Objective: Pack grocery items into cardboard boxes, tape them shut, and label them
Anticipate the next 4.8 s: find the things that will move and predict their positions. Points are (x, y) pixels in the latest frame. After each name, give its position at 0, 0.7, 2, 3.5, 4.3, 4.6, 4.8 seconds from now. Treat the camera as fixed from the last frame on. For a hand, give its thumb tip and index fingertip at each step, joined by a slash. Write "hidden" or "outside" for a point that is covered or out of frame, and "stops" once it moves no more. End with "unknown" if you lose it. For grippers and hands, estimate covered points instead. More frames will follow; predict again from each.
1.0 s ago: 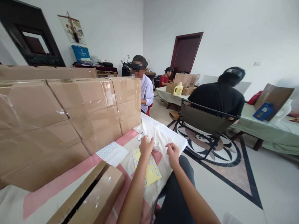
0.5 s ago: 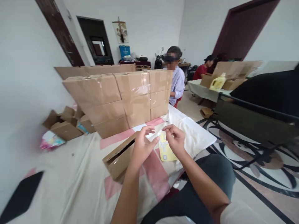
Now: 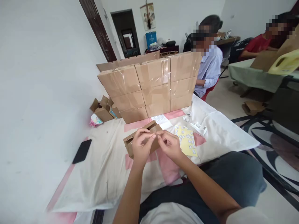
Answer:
strip of clear tape: (156, 135) (157, 131) (153, 128) stops
left hand: (154, 135)/(154, 136) (152, 133)/(149, 135) (154, 125)/(150, 125) (153, 129)/(147, 126) (153, 129)/(146, 124) (155, 129)/(148, 125) (156, 131)/(149, 125)
right hand: (158, 137)/(164, 144) (166, 134)/(165, 134) (158, 136)/(154, 130) stops

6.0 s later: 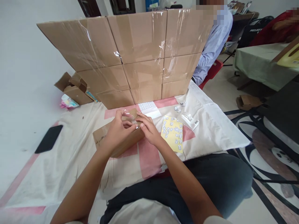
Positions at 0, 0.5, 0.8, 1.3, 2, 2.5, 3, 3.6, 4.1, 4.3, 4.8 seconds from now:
long brown cardboard box: (120, 136) (121, 135) (122, 135) (122, 134) (122, 135) (122, 135) (122, 135) (124, 132) (127, 133) (128, 137) (129, 136)
left hand: (138, 124)/(129, 116) (139, 124)/(130, 116) (139, 125)/(131, 114) (139, 124)/(132, 113) (137, 125)/(131, 114) (139, 125)/(134, 115) (138, 125)/(138, 115) (140, 123)/(133, 114) (141, 124)/(137, 114) stops

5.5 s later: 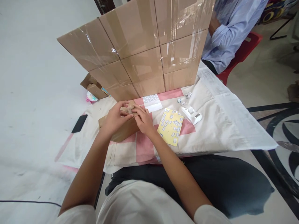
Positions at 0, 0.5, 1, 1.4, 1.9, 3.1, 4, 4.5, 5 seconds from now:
left hand: (133, 115)/(130, 105) (131, 114)/(133, 104) (131, 114)/(131, 105) (131, 114)/(129, 107) (130, 115)/(129, 106) (129, 114)/(127, 105) (128, 111)/(127, 109) stops
right hand: (136, 115)/(130, 113) (136, 115)/(131, 113) (136, 115)/(131, 114) (136, 115)/(131, 113) (136, 115)/(130, 113) (134, 116)/(131, 112) (135, 123)/(131, 115) stops

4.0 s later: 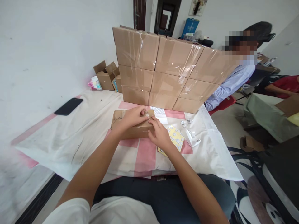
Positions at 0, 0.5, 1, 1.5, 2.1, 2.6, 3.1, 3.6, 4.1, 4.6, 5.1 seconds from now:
long brown cardboard box: (133, 124) (133, 124) (133, 124) (133, 124) (133, 124) (131, 122) (126, 123) stops
left hand: (147, 117)/(145, 115) (148, 116)/(145, 116) (147, 115)/(147, 108) (151, 116)/(149, 110) (149, 111)/(147, 113) (147, 109)/(146, 111) (158, 121)/(157, 117) (174, 160)/(175, 159) (173, 156)/(174, 158) (171, 137)/(170, 139) (171, 137)/(169, 141)
right hand: (150, 131)/(148, 121) (151, 131)/(148, 123) (151, 132)/(147, 122) (152, 133)/(148, 122) (152, 134)/(148, 122) (172, 130)/(168, 123) (181, 130)/(176, 126) (175, 137)/(174, 135) (177, 135)/(177, 136) (173, 137)/(173, 139) (172, 141)/(172, 140)

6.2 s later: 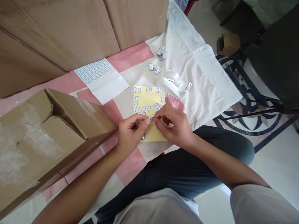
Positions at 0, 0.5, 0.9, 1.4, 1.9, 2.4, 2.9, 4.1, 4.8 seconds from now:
small blue-bordered white label: (152, 119) (150, 123) (151, 123) (150, 124) (154, 124) (155, 123) (156, 125) (153, 127) (154, 123)
left hand: (150, 119)/(149, 124) (147, 118)/(146, 130) (148, 118)/(150, 118) (149, 120)/(148, 126) (152, 124)/(152, 127) (153, 125)/(153, 127) (154, 126)/(154, 128) (152, 127)/(151, 131) (153, 127)/(152, 130)
right hand: (156, 119)/(155, 120) (157, 122)/(152, 125) (155, 122)/(156, 125) (152, 125)/(155, 118) (153, 126)/(156, 131) (157, 123)/(162, 132) (157, 125)/(162, 132) (154, 129)/(158, 133) (152, 129)/(157, 131)

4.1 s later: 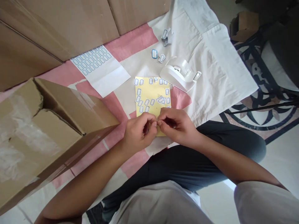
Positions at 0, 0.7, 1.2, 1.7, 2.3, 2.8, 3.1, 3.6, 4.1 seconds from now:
left hand: (156, 122)/(154, 126) (157, 121)/(155, 125) (155, 121)/(153, 125) (154, 120)/(152, 123) (152, 119)/(150, 123) (152, 119)/(150, 123) (152, 120)/(151, 124) (151, 119)/(150, 123) (148, 117)/(147, 122)

